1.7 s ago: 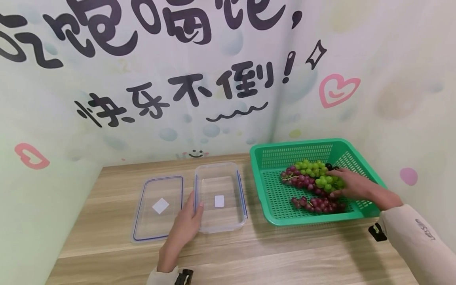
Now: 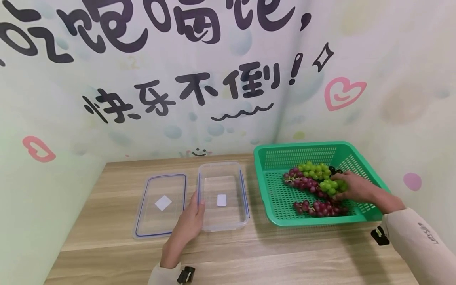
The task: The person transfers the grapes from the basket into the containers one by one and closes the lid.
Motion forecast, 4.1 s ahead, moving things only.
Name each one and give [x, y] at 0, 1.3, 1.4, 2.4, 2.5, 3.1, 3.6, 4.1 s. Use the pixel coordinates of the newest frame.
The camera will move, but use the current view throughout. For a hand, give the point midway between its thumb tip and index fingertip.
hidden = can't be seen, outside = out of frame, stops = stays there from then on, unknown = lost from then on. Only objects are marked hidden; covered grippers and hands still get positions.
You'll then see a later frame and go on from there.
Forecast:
bunch of green grapes: [333, 187] [335, 165] [333, 161] [306, 150] [302, 149] [277, 152] [260, 157] [246, 163]
right hand: [329, 189] [335, 165] [332, 162] [306, 148] [302, 147] [278, 148] [261, 154] [247, 159]

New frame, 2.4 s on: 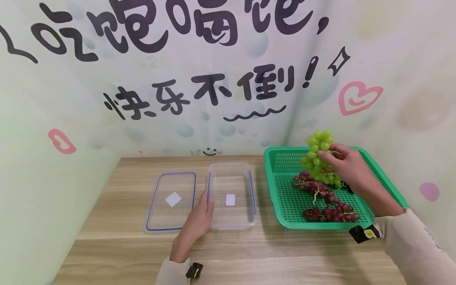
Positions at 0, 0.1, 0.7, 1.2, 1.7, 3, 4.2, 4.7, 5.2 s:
bunch of green grapes: [318, 153] [314, 152] [289, 154] [271, 159] [257, 164] [234, 176] [223, 185] stops
right hand: [318, 151] [314, 150] [290, 150] [272, 155] [258, 160] [235, 172] [225, 183] [226, 180] [229, 181]

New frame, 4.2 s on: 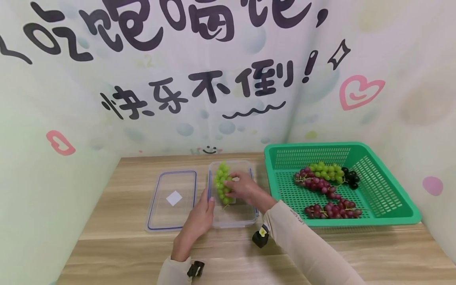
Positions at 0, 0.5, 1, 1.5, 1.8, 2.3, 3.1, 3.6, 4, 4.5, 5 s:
right hand: [225, 181] [226, 179] [229, 179] [230, 182] [232, 182] [234, 177] [246, 165] [265, 157] [278, 155] [293, 156] [307, 163]

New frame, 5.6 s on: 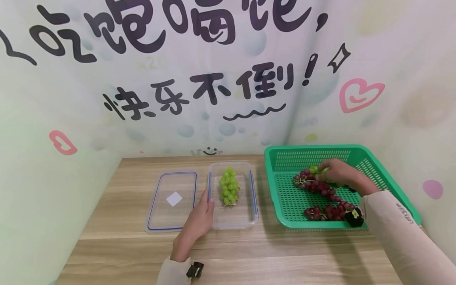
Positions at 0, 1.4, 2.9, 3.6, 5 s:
bunch of red grapes: [313, 184] [314, 185] [304, 185] [299, 177] [285, 164]
right hand: [314, 175] [312, 185] [303, 181] [299, 172] [288, 161]

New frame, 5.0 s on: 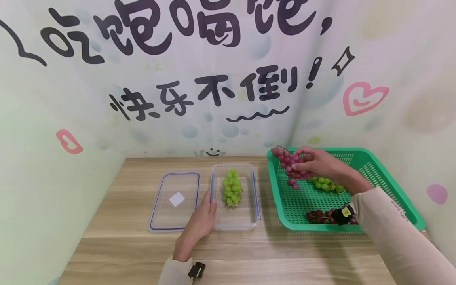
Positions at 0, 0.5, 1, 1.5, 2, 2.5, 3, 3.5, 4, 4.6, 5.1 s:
bunch of red grapes: [291, 165] [282, 163] [277, 163] [269, 166] [263, 168] [257, 171] [252, 174] [248, 177] [247, 179] [246, 182] [245, 183]
right hand: [291, 163] [283, 162] [277, 162] [271, 164] [264, 167] [257, 169] [252, 172] [249, 175] [247, 178] stops

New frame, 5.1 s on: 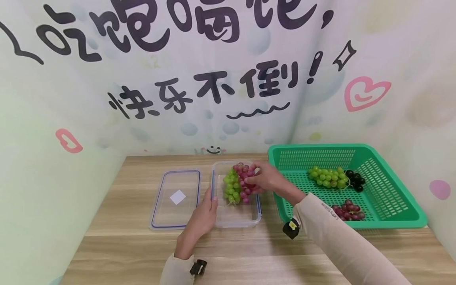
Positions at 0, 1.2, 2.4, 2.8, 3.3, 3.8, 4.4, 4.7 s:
right hand: [247, 178] [245, 178] [253, 167] [259, 161] [273, 155] [285, 154] [300, 156] [308, 156]

